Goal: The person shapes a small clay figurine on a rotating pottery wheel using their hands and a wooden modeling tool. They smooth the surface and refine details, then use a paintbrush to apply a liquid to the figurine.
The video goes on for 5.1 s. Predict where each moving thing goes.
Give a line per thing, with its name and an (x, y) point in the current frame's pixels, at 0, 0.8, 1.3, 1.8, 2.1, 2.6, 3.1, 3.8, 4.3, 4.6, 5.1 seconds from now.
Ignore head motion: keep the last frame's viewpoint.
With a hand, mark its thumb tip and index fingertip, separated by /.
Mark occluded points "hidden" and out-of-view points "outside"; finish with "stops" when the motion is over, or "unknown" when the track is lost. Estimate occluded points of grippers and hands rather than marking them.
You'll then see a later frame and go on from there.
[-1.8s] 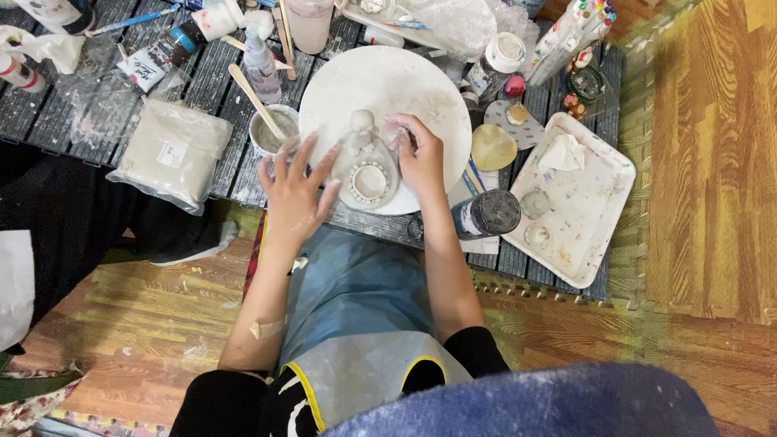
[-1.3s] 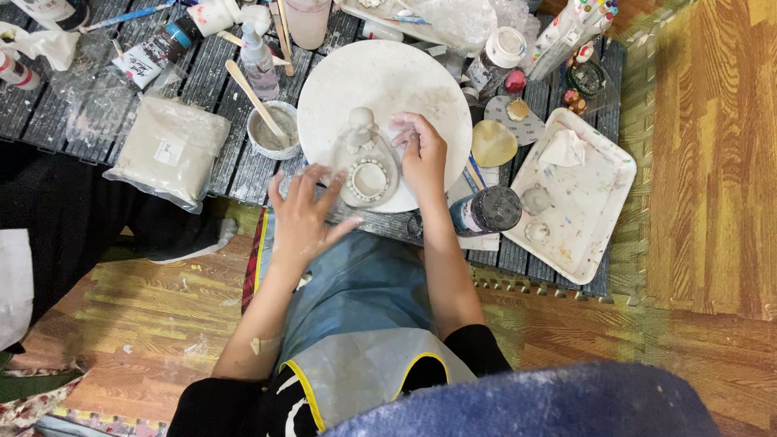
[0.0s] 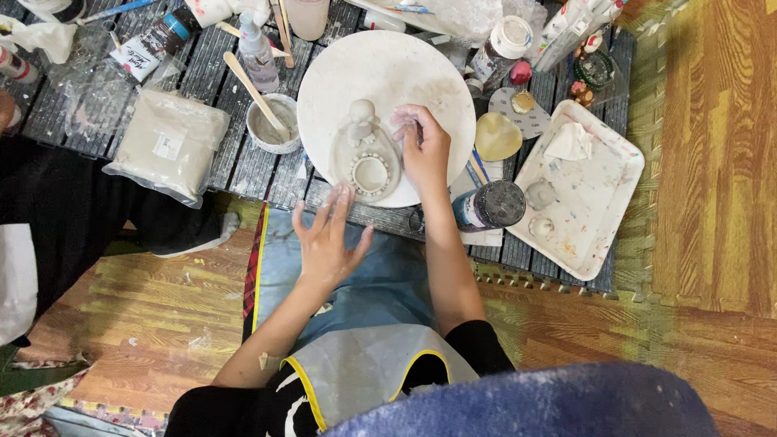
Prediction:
gray clay figurine with ring base: (365, 154) (365, 154) (365, 154) (355, 143) (355, 144) (360, 153) (360, 153) (360, 153) (360, 153) (360, 153) (354, 144)
left hand: (369, 228)/(344, 190) (366, 211)/(357, 181) (359, 209)/(350, 181) (363, 201)/(311, 136) (363, 201)/(314, 138) (364, 203)/(315, 141) (362, 207)/(324, 157) (359, 207)/(325, 158) (360, 206)/(325, 159) (361, 208)/(324, 158) (385, 216)/(368, 175)
right hand: (409, 123)/(399, 110) (410, 122)/(400, 112) (411, 124)/(403, 113) (375, 189)/(381, 136) (374, 182)/(379, 130) (404, 182)/(399, 169) (391, 214)/(408, 183) (394, 204)/(412, 172) (383, 213)/(398, 184) (394, 207)/(418, 177) (377, 216)/(388, 190)

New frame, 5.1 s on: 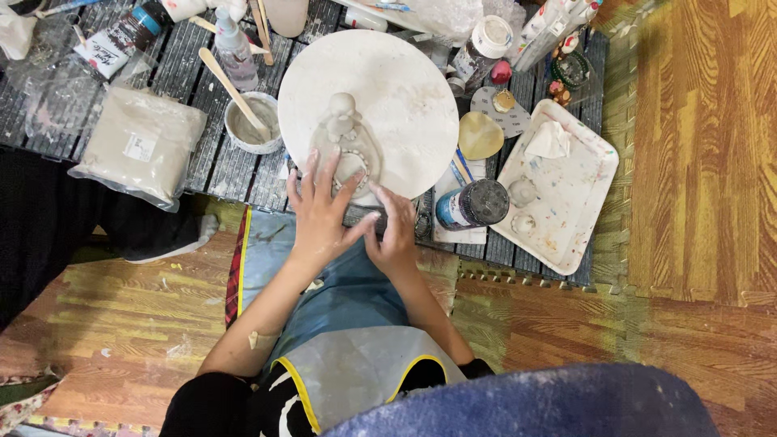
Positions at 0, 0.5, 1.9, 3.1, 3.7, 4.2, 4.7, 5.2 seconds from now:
left hand: (377, 215)/(360, 175) (377, 211)/(357, 171) (353, 207)/(326, 164) (349, 206)/(328, 165) (359, 204)/(322, 146) (357, 198)/(316, 140) (353, 200)/(305, 146) (350, 210)/(307, 160)
right hand: (369, 216)/(380, 189) (370, 214)/(389, 191) (386, 207)/(399, 185) (385, 211)/(408, 190) (377, 191)/(404, 155) (364, 171)/(384, 130) (372, 157)/(374, 124) (392, 150)/(396, 124)

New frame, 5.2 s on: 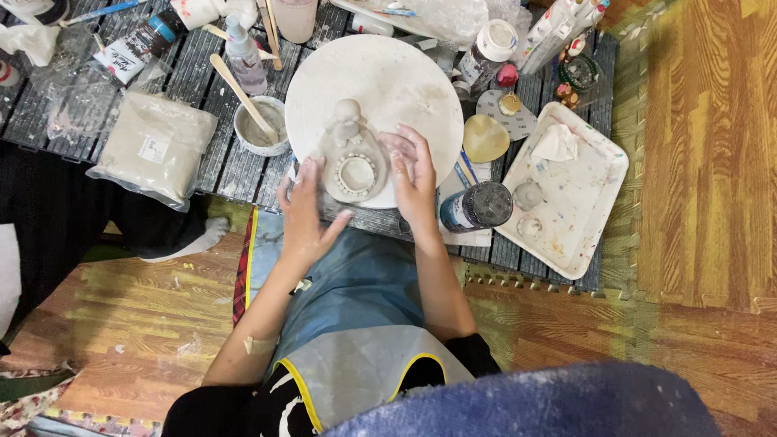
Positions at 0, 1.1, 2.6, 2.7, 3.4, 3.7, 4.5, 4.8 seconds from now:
left hand: (352, 213)/(310, 163) (357, 212)/(333, 167) (349, 210)/(328, 170) stops
right hand: (394, 154)/(398, 128) (368, 177)/(357, 170) (373, 171)/(361, 170) (385, 166)/(367, 168) (372, 161)/(365, 129) (366, 172)/(364, 132) (368, 168)/(361, 133) (357, 176)/(353, 142)

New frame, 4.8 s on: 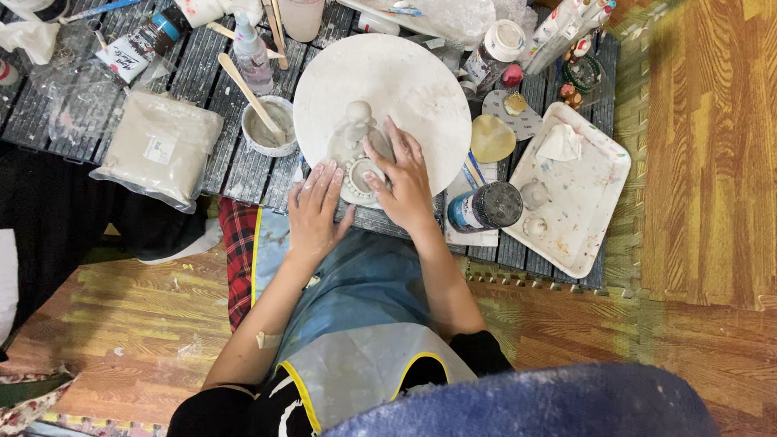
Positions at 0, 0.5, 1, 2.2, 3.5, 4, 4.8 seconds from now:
gray clay figurine with ring base: (358, 154) (362, 156) (362, 154) (352, 164) (346, 142) stops
left hand: (351, 206)/(338, 171) (346, 217)/(337, 170) (361, 192)/(341, 142) (352, 186)/(311, 118) (375, 170)/(312, 92) (377, 172)/(320, 96) (326, 191)/(329, 190)
right hand: (367, 175)/(364, 141) (375, 170)/(375, 140) (377, 171)/(379, 135) (408, 146)/(413, 136) (375, 142)/(371, 123) (379, 141)/(375, 125) (364, 155)/(379, 113)

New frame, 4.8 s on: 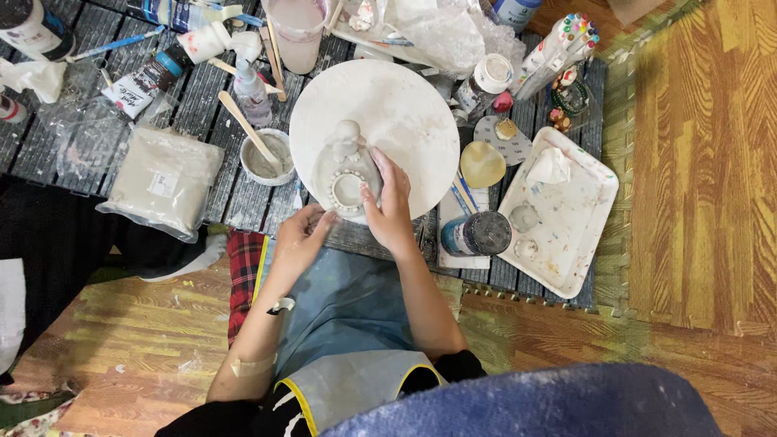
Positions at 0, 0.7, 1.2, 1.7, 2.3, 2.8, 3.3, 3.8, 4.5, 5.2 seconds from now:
paint jar with black lid and blue label: (477, 234) (477, 234) (477, 234) (477, 234) (477, 234) (477, 234) (478, 242) (523, 160) (476, 129) (476, 129)
flat wooden modeling tool: (463, 195) (463, 195) (463, 195) (463, 195) (463, 195) (463, 195) (463, 195) (463, 195) (472, 190) (481, 193)
left hand: (328, 220)/(331, 217) (314, 223)/(330, 212) (315, 221)/(331, 214) (317, 222)/(330, 214) (314, 223)/(329, 216) (315, 224)/(329, 217) (323, 222)/(317, 213) (316, 217)/(311, 211) (332, 226)/(329, 225) (337, 235)/(337, 231)
right hand: (363, 188)/(376, 151) (367, 189)/(378, 155) (364, 191)/(374, 158) (365, 193)/(373, 158) (367, 192)/(375, 159) (345, 229)/(373, 181) (459, 238)/(522, 230) (501, 159)/(567, 138) (464, 215)/(466, 206) (482, 214)/(483, 205)

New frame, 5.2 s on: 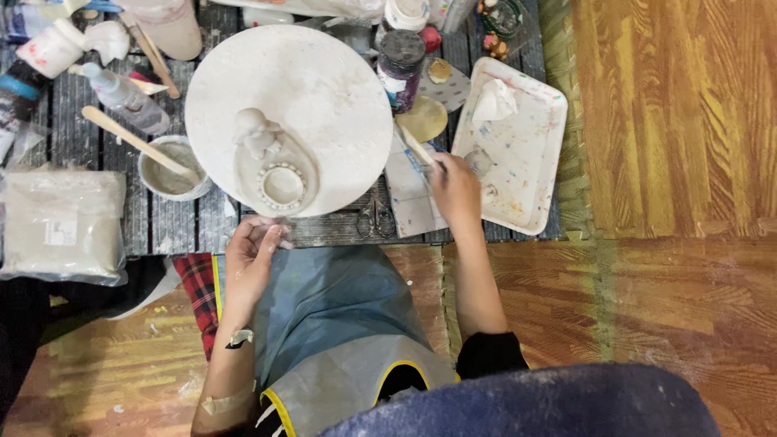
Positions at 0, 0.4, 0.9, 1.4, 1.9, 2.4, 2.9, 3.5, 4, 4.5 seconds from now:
gray clay figurine with ring base: (274, 165) (274, 165) (277, 167) (277, 168) (275, 168) (281, 170) (280, 167) (273, 166) (269, 167) (276, 137)
flat wooden modeling tool: (420, 148) (335, 225) (299, 235) (311, 225) (307, 225) (319, 223) (325, 198) (313, 155) (307, 144) (317, 92)
left hand: (278, 230)/(278, 225) (272, 233)/(208, 171) (284, 227)/(225, 132) (292, 228)/(222, 135) (286, 227)/(218, 134) (290, 232)/(218, 129) (301, 228)/(229, 133) (292, 226)/(225, 126) (287, 223)/(215, 123) (303, 176)/(254, 93)
right hand: (434, 166)/(433, 155) (360, 226)/(350, 214) (350, 239)/(333, 227) (360, 227)/(343, 215) (350, 225)/(334, 211) (353, 224)/(341, 212) (349, 195)/(341, 191) (329, 151)/(335, 144) (319, 143)/(323, 139) (350, 117)/(345, 101)

